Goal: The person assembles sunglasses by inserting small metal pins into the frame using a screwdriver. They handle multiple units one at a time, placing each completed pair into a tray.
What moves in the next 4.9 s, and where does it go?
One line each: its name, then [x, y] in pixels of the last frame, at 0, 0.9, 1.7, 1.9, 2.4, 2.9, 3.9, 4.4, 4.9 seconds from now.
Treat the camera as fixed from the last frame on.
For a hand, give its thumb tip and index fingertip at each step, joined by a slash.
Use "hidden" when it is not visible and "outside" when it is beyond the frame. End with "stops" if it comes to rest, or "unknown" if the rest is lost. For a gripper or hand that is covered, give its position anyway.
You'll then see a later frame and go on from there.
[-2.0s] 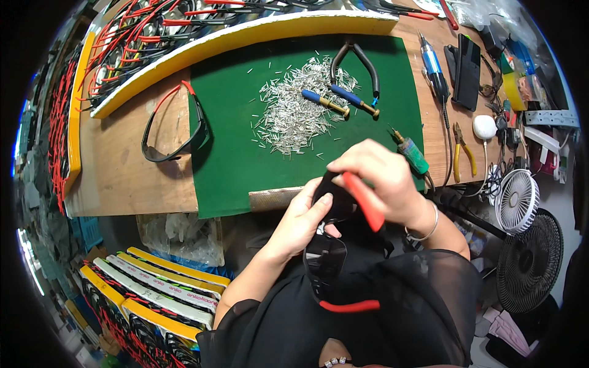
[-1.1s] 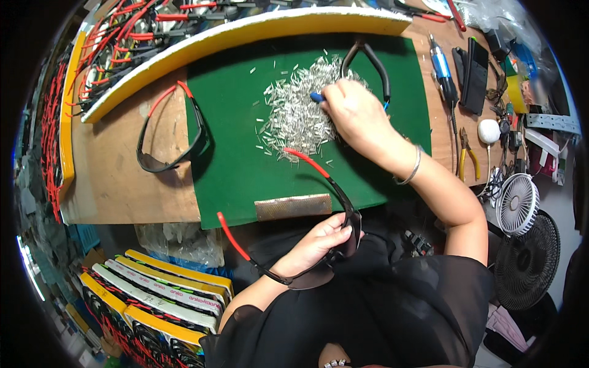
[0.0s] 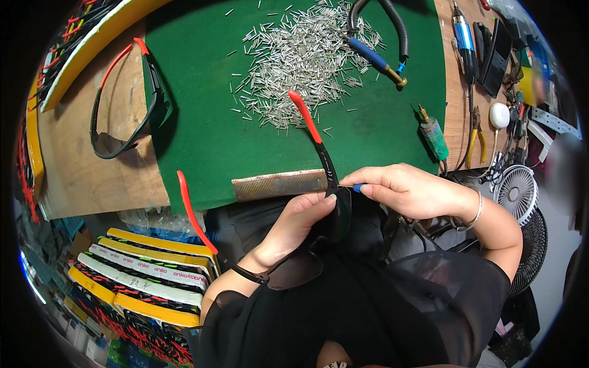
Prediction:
black sunglasses with red temple tips: [316, 248] [309, 257] [332, 260] [350, 176] [287, 171] [278, 183] [273, 182] stops
small blue-handled screwdriver: [363, 189] [356, 187] [367, 171] [423, 188] [446, 167] [372, 185] [369, 185] [371, 189] [360, 187]
left hand: [333, 197]/[346, 201] [337, 194]/[346, 193] [354, 198]/[361, 183] [329, 213]/[333, 195] [329, 187]/[343, 201] [326, 185]/[339, 200] [327, 184]/[338, 204] stops
right hand: [367, 191]/[348, 187] [376, 204]/[375, 195] [354, 186]/[361, 178] [402, 178]/[404, 168] [431, 179]/[430, 143] [365, 190]/[360, 180] [361, 191]/[364, 182] stops

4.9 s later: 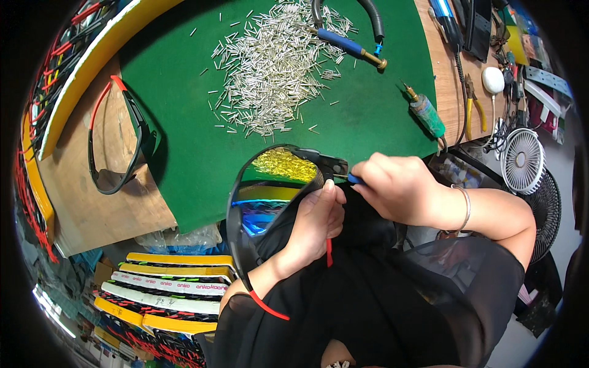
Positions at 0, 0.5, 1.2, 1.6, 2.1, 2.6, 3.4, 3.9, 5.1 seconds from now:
black sunglasses with red temple tips: [272, 187] [289, 196] [273, 130] [332, 146] [271, 102] [135, 233] [111, 211] stops
black sunglasses with red temple tips: [132, 161] [132, 161] [132, 161] [132, 161] [132, 161] [144, 152] [253, 209] [337, 241] [314, 244]
small blue-handled screwdriver: [357, 180] [363, 181] [366, 116] hidden hidden hidden [396, 164] [396, 164] [363, 184]
left hand: [328, 181]/[338, 203] [337, 181]/[343, 207] [313, 169]/[327, 175] [329, 176]/[343, 177] [264, 193]/[238, 145] [125, 237]/[118, 231] [196, 176]/[191, 127] [341, 181]/[345, 152] [326, 185]/[343, 194]
right hand: [364, 185]/[365, 176] [361, 187]/[362, 176] [383, 127]/[378, 112] [347, 145]/[332, 127] [304, 166]/[313, 162] [174, 133]/[161, 123] [387, 240]/[391, 246] [366, 186]/[366, 173] [366, 189]/[357, 180]

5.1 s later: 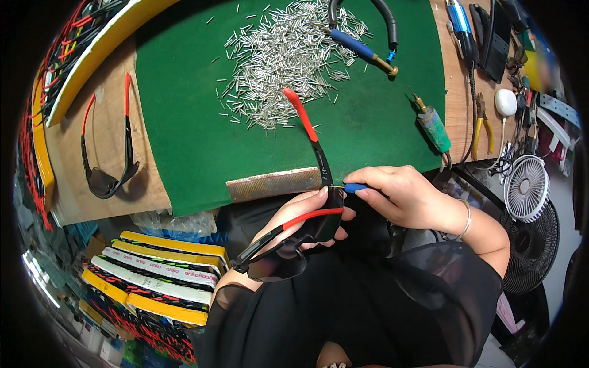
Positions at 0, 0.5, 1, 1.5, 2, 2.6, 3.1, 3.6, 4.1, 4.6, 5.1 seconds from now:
black sunglasses with red temple tips: [304, 244] [305, 244] [304, 245] [307, 248] [334, 244] [348, 219] [316, 83] [274, 119] [263, 134] [266, 148] [274, 162]
small blue-handled screwdriver: [358, 189] [359, 188] [351, 187] [343, 186] [361, 172] [407, 240] [324, 349] [406, 282] [357, 199] [354, 192] [346, 186]
left hand: [323, 186]/[339, 197] [323, 184]/[342, 196] [327, 185]/[349, 202] [330, 187]/[353, 200] [359, 224]/[353, 171] [351, 252]/[356, 187] [326, 201]/[321, 171] [311, 180]/[327, 173] [306, 172]/[325, 190] [307, 169]/[326, 184] [308, 165]/[325, 179]
right hand: [362, 194]/[353, 184] [372, 195]/[359, 181] [362, 208]/[360, 183] [354, 189]/[355, 190] [343, 192]/[345, 175] [390, 188]/[423, 192] [349, 252]/[372, 255] [391, 233]/[377, 195] [359, 201]/[355, 188] [356, 196]/[350, 181] [349, 182]/[350, 190]

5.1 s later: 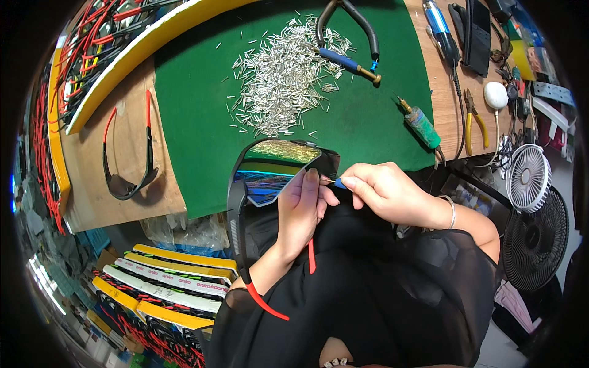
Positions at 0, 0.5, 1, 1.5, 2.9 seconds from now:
black sunglasses with red temple tips: [279, 167] [269, 165] [268, 160] [292, 157] [283, 183]
small blue-handled screwdriver: [341, 183] [332, 183] [334, 183] [361, 196] [344, 182]
left hand: [309, 169]/[326, 182] [304, 168]/[320, 181] [302, 168]/[320, 182] [328, 187]/[344, 194] [332, 186]/[342, 205]
right hand: [346, 181]/[349, 190] [345, 189]/[349, 185] [345, 193]/[344, 182] [364, 203]/[369, 195] [362, 201]/[352, 177]

